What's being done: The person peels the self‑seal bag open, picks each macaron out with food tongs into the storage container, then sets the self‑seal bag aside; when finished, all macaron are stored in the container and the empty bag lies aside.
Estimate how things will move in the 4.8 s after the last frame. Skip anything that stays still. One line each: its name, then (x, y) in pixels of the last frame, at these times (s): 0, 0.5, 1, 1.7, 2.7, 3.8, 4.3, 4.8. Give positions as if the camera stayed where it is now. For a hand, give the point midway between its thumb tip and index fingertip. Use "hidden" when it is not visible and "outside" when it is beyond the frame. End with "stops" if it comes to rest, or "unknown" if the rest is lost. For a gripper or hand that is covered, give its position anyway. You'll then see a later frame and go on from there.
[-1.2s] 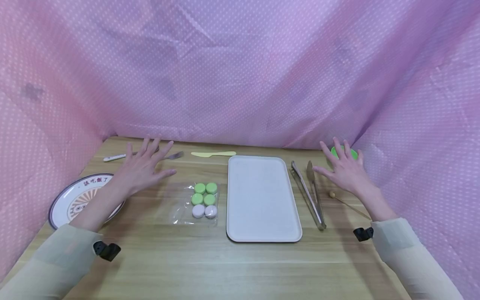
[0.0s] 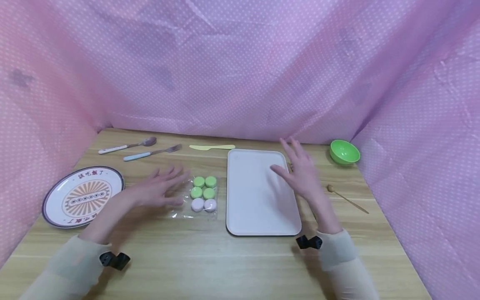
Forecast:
right hand: (275, 154) (223, 176) (205, 210) (208, 215) (210, 213) (211, 209) (217, 208) (214, 207)

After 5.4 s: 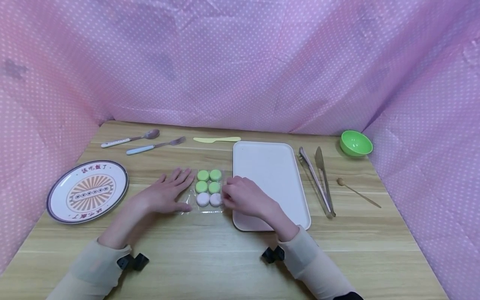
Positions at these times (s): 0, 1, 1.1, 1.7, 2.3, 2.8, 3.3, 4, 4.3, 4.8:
right hand: (225, 202) (222, 201) (224, 201) (229, 198) (224, 196) (228, 194) (223, 191) (227, 189) (223, 189) (226, 187)

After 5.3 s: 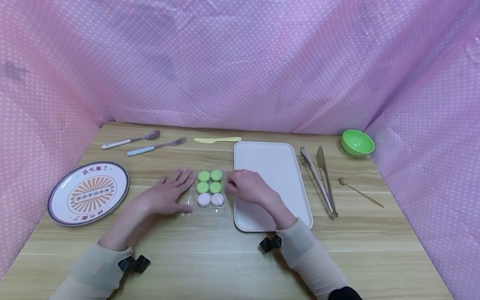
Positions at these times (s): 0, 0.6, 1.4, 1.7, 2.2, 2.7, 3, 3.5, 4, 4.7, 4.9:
right hand: (228, 188) (224, 186) (232, 185) (234, 186) (244, 184) (304, 167) (315, 165) (316, 167) (319, 168) stops

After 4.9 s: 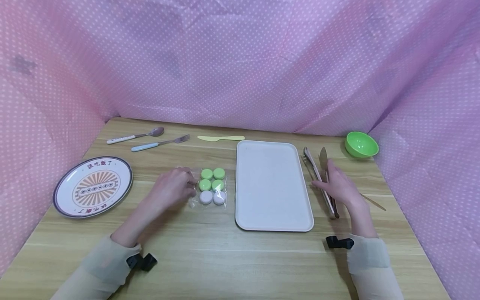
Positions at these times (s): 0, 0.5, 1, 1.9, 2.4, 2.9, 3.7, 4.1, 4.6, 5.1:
metal food tongs: (322, 183) (322, 183) (319, 169) (272, 177) (262, 182) (260, 184) (253, 187) stops
left hand: (194, 191) (194, 188) (193, 185) (188, 185) stops
right hand: (320, 172) (321, 176) (313, 158) (256, 178) (248, 185) (246, 190) (239, 191) stops

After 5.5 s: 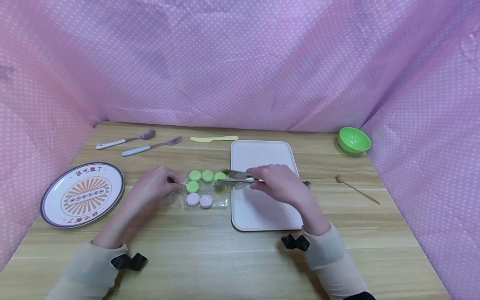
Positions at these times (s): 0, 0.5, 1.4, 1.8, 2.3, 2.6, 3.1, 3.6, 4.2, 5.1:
metal food tongs: (260, 179) (283, 165) (282, 166) (283, 166) (283, 167) (283, 166) (283, 166) (259, 182) (247, 178) (243, 175)
green macaron: (221, 178) (248, 157) stops
right hand: (248, 184) (271, 165) (271, 167) (272, 166) (272, 166) (272, 167) (269, 167) (245, 187) (237, 184) (232, 180)

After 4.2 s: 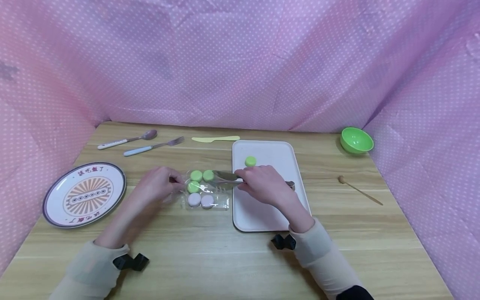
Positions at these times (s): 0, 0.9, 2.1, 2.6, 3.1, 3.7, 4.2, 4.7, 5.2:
metal food tongs: (248, 180) (244, 177) (248, 180) (299, 170) (308, 170) stops
green macaron: (209, 176) (208, 174) (211, 179) (261, 158) (273, 160) stops
right hand: (238, 185) (233, 181) (237, 185) (283, 170) (296, 170) stops

